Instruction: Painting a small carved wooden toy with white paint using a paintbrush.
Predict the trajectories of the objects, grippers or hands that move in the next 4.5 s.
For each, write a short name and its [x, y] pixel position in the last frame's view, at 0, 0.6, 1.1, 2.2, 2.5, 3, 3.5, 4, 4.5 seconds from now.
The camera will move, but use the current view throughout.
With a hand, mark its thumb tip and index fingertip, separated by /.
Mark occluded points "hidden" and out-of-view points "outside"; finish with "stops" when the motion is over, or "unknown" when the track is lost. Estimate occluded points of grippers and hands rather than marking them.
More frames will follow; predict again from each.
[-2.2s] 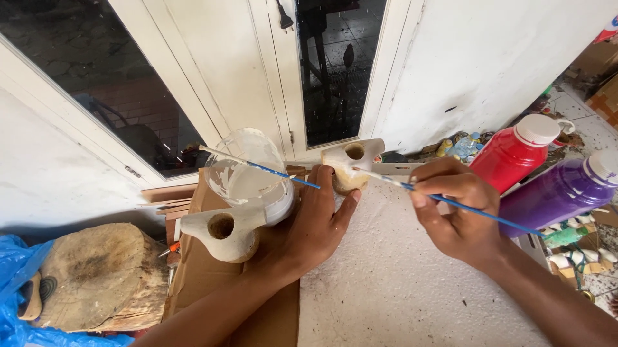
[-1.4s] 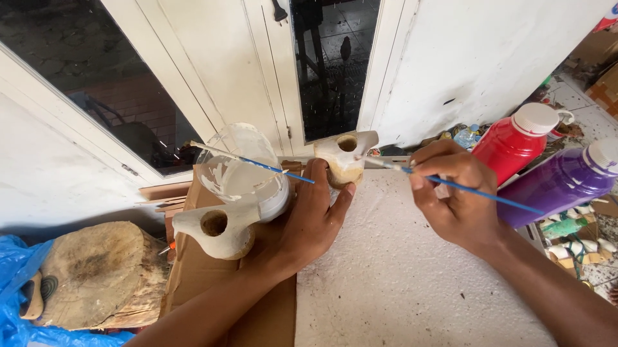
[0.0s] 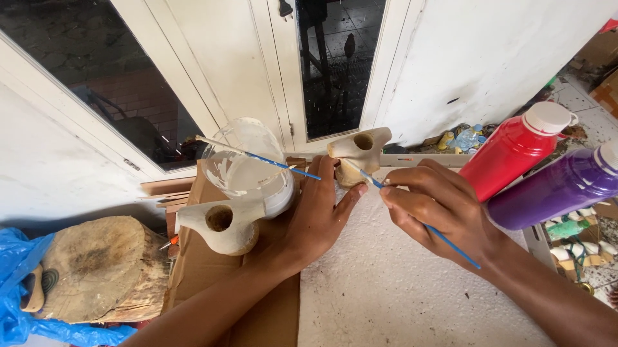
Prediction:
blue-handled paintbrush: [409, 210] [412, 220] [436, 211] [472, 189] [472, 171] [467, 174] [447, 187] [478, 179] [473, 177]
right hand: [389, 201]/[387, 193] [394, 209]/[391, 205] [410, 193]/[410, 195] [443, 174]/[441, 176] [442, 157]/[442, 160] [436, 159]/[436, 162] [422, 177]/[418, 178] [441, 164]/[448, 165] [441, 162]/[445, 164]

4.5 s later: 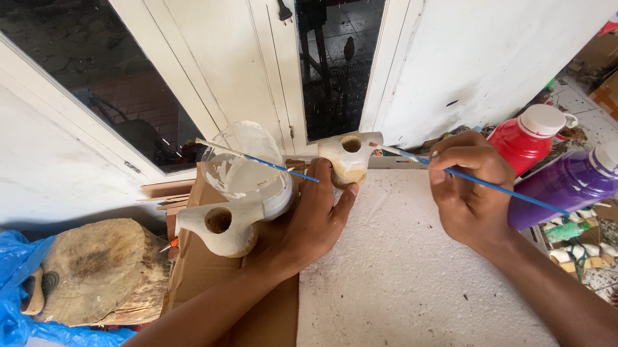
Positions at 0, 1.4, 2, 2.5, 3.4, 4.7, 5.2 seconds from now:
blue-handled paintbrush: [468, 178] [451, 192] [450, 190] [449, 188] [461, 191] [474, 177] [485, 173]
left hand: [353, 185]/[341, 181] [353, 186]/[341, 169] [354, 184]/[341, 179] [355, 186]/[342, 171] [361, 186]/[342, 165] [364, 189]/[349, 158] [366, 191]/[353, 163]
right hand: [437, 163]/[441, 165] [422, 176]/[413, 178] [429, 176]/[418, 178] [421, 176]/[418, 178] [424, 177]/[423, 180] [439, 167]/[438, 169] [453, 165]/[451, 169]

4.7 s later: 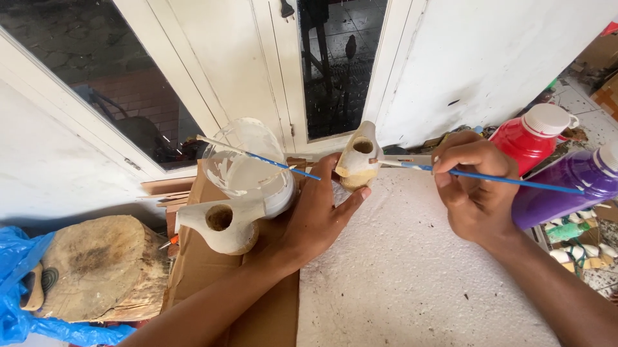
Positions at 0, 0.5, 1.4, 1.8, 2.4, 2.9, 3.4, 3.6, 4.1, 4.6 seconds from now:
small carved wooden toy: [359, 158] [363, 160] [359, 160] [360, 161] [362, 162] [367, 163] [369, 161] [376, 167] stops
blue-handled paintbrush: [476, 176] [487, 173] [483, 176] [482, 169] [490, 171] [495, 175] [494, 171] [493, 172] [490, 165] [386, 98]
left hand: [366, 188]/[350, 156] [367, 190]/[354, 161] [364, 186]/[353, 160] [359, 193]/[353, 165] [367, 193]/[352, 167] [367, 199]/[353, 166] [362, 196]/[357, 171] [367, 200]/[356, 172] stops
right hand: [440, 167]/[440, 168] [455, 164]/[453, 168] [448, 168]/[447, 171] [448, 162]/[444, 164] [455, 164]/[450, 163] [473, 186]/[463, 163] [463, 167]/[456, 162] [459, 164]/[455, 162] [463, 153]/[481, 155] [363, 104]/[344, 100]

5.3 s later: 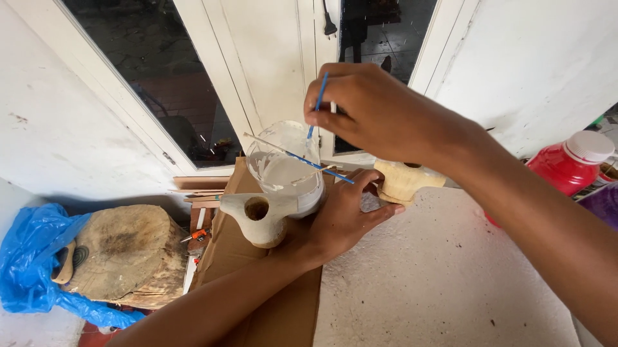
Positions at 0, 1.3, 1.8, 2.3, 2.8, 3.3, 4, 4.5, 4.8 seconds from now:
blue-handled paintbrush: [315, 114] [323, 105] [344, 99] [486, 141] [500, 213] [482, 222] [489, 224] [487, 228] [503, 231]
right hand: [309, 120]/[309, 124] [312, 107]/[318, 112] [337, 95]/[336, 111] [464, 134]/[492, 135] [502, 213]/[489, 209] [459, 210]/[461, 212] [459, 209]/[460, 207] [455, 213]/[452, 209] [471, 206]/[467, 211]

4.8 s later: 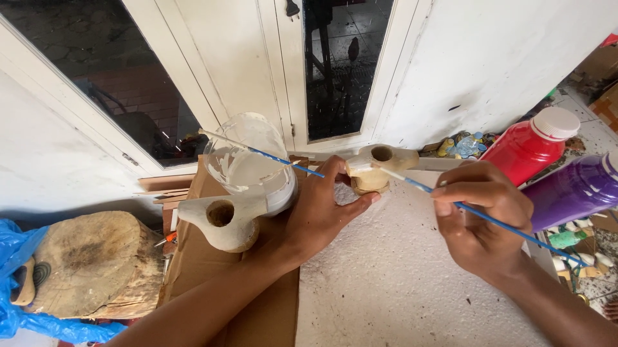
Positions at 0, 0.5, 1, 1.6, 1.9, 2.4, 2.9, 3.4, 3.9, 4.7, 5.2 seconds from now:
blue-handled paintbrush: [474, 212] [470, 207] [477, 211] [488, 214] [457, 215] [468, 204] [462, 152] [471, 173] [494, 182] [475, 184] [483, 181]
right hand: [442, 189]/[439, 195] [434, 189]/[432, 190] [435, 192]/[439, 194] [447, 188]/[442, 193] [423, 204]/[418, 196] [432, 185]/[425, 187] [414, 147]/[408, 139] [424, 170]/[436, 167] [452, 172]/[446, 173] [431, 170]/[432, 175] [436, 166]/[441, 172]

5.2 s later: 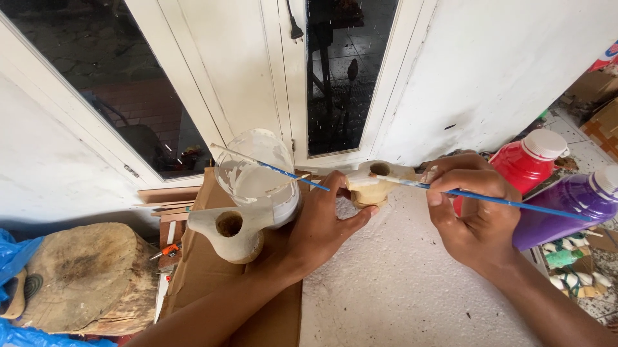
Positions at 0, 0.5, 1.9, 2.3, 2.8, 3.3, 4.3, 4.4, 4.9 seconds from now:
small carved wooden toy: [376, 182] [375, 182] [375, 183] [376, 182] [375, 182] [375, 183] [373, 180] [364, 188] [365, 194]
blue-handled paintbrush: [479, 197] [475, 198] [483, 189] [484, 189] [474, 180] [477, 172] [370, 126] [326, 116] [272, 143]
left hand: [373, 209]/[354, 194] [373, 210]/[354, 194] [372, 211]/[353, 196] [371, 211]/[354, 196] [372, 210]/[353, 195] [372, 210]/[353, 195] [371, 208]/[351, 193] [370, 209]/[352, 193] [369, 208]/[359, 181]
right hand: [434, 182]/[439, 188] [430, 185]/[435, 189] [464, 180]/[450, 179] [465, 182]/[453, 180] [459, 172]/[450, 169] [471, 167]/[455, 167] [363, 125]/[336, 125] [317, 112]/[300, 125] [265, 144]/[275, 146]

